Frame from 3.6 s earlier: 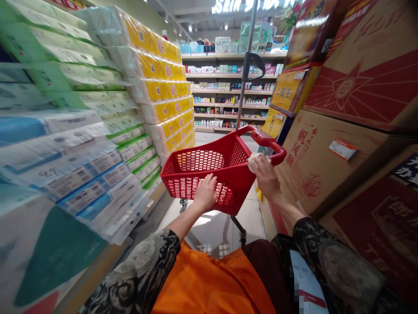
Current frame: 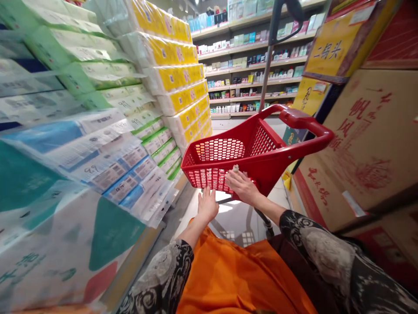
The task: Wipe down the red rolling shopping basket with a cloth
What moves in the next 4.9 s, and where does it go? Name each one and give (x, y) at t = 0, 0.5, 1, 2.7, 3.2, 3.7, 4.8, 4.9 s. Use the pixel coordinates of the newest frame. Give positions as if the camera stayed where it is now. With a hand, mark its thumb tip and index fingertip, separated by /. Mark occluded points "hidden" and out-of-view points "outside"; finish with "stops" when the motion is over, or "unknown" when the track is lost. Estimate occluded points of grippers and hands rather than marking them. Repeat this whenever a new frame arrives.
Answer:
small white cloth: (234, 171) (254, 181) (270, 179) (221, 160) (212, 158) (201, 159) (229, 163) (236, 174)
left hand: (216, 204)/(215, 190) (229, 208)/(228, 191) (234, 206)/(234, 187) unknown
right hand: (233, 187)/(225, 183) (253, 190)/(245, 188) (267, 186)/(258, 183) (218, 176)/(212, 174) (210, 174)/(204, 172) (202, 173)/(194, 172) (230, 178)/(222, 175) (234, 184)/(227, 181)

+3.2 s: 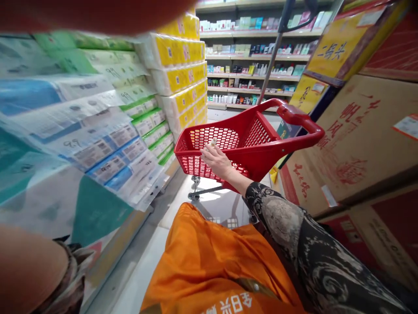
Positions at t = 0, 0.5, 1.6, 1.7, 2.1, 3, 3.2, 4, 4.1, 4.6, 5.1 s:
red rolling shopping basket: (230, 150) (230, 150) (229, 151) (229, 150) (231, 151) (234, 152) (234, 152) (244, 148) stops
small white cloth: (212, 145) (200, 146) (228, 152) (234, 164) (312, 118) (285, 138) (275, 144) (249, 164) (250, 163) (255, 170) (264, 168)
right hand: (209, 161)/(202, 159) (200, 160)/(192, 158) (227, 167)/(220, 164) (231, 173)/(224, 170) (290, 134)/(282, 124) (270, 148)/(263, 144) (270, 149)/(264, 146) (247, 164)/(243, 166) (247, 164)/(243, 167) (247, 174)/(244, 169) (257, 175)/(253, 170)

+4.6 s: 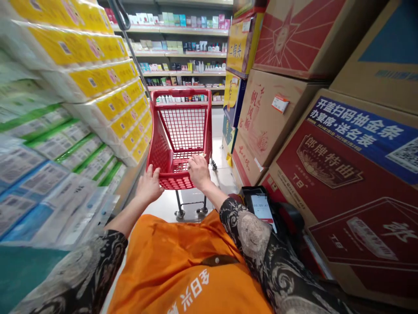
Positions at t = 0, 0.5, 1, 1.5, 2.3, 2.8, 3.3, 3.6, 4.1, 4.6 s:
red rolling shopping basket: (182, 142) (181, 144) (174, 146) (173, 145) (181, 143) (176, 143) (184, 143) (188, 143) (184, 140) (185, 144)
small white cloth: (193, 160) (201, 156) (199, 160) (185, 165) (192, 164) (186, 164) (171, 169) (202, 164) (176, 164) (200, 157)
left hand: (162, 185)/(158, 167) (173, 181)/(169, 165) (168, 184)/(162, 167) (163, 177)/(162, 168) (161, 171)/(164, 160) (160, 173)/(162, 170) (159, 171)/(165, 166) (163, 174)/(168, 162) (177, 159)/(179, 157) (167, 170)/(167, 162)
right hand: (187, 166)/(184, 162) (197, 164)/(193, 161) (196, 165)/(191, 160) (185, 169)/(182, 165) (192, 168)/(187, 163) (185, 168)/(182, 165) (173, 171)/(170, 166) (201, 167)/(196, 162) (179, 171)/(173, 159) (199, 161)/(194, 154)

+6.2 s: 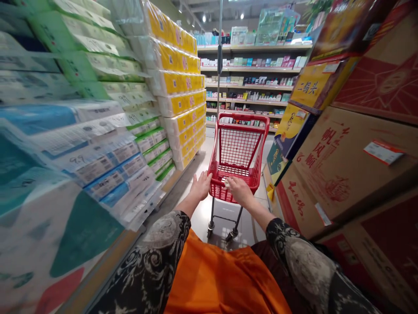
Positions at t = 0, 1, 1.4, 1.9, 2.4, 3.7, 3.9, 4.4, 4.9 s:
small white cloth: (228, 183) (219, 197) (223, 193) (244, 194) (235, 208) (219, 202) (207, 183) (201, 185) (217, 188)
left hand: (204, 185)/(210, 174) (198, 214)/(199, 195) (209, 213)/(209, 194) (220, 220)/(225, 199) (238, 211)/(238, 211) (203, 216)/(204, 197) (198, 210)/(195, 192) (199, 206)/(196, 188) (207, 191)/(209, 184)
right hand: (228, 186)/(226, 181) (217, 206)/(211, 203) (224, 205)/(216, 202) (238, 208)/(231, 202) (242, 211)/(236, 200) (214, 213)/(209, 209) (205, 201)/(199, 196) (202, 200)/(195, 193) (221, 195)/(215, 187)

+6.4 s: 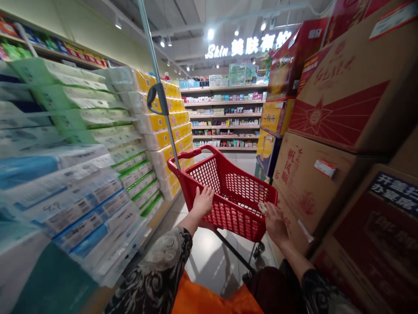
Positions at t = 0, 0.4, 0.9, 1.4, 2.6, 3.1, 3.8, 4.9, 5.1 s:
small white cloth: (263, 208) (232, 202) (240, 200) (247, 202) (247, 202) (227, 202) (251, 209) (222, 200) (216, 200)
left hand: (212, 203)/(217, 191) (215, 211)/(219, 193) (201, 203)/(205, 187) (196, 203)/(197, 185) (192, 195)/(198, 183) (187, 197)/(190, 183) (191, 201)/(192, 185) (224, 199)/(222, 198) (217, 198)/(215, 196)
right hand: (269, 212)/(263, 203) (239, 208)/(236, 198) (247, 206)/(244, 195) (250, 207)/(249, 197) (251, 207)/(247, 197) (232, 207)/(227, 199) (255, 215)/(253, 204) (252, 216)/(254, 212) (259, 219)/(257, 218)

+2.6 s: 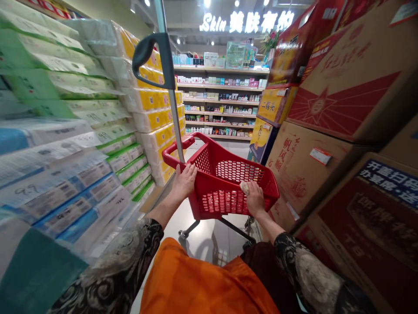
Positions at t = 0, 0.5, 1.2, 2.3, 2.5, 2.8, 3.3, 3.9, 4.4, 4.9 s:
red rolling shopping basket: (223, 181) (218, 182) (218, 181) (219, 178) (218, 181) (215, 179) (213, 182) (214, 179) stops
small white cloth: (244, 187) (226, 187) (248, 193) (221, 185) (216, 185) (189, 171) (195, 179) (222, 187) (243, 191) (222, 184)
left hand: (192, 179)/(198, 168) (187, 182)/(189, 168) (191, 185)/(192, 170) (223, 184)/(220, 183) (217, 183)/(214, 181) (190, 172)/(189, 168) (197, 181)/(199, 175) (220, 188)/(221, 182) (243, 195)/(244, 189) (225, 184)/(224, 180)
right hand: (248, 191)/(244, 182) (231, 191)/(226, 184) (252, 198)/(250, 188) (249, 200)/(250, 196) (254, 202)/(252, 201) (261, 198)/(258, 193) (242, 202)/(241, 187) (246, 204)/(248, 189) stops

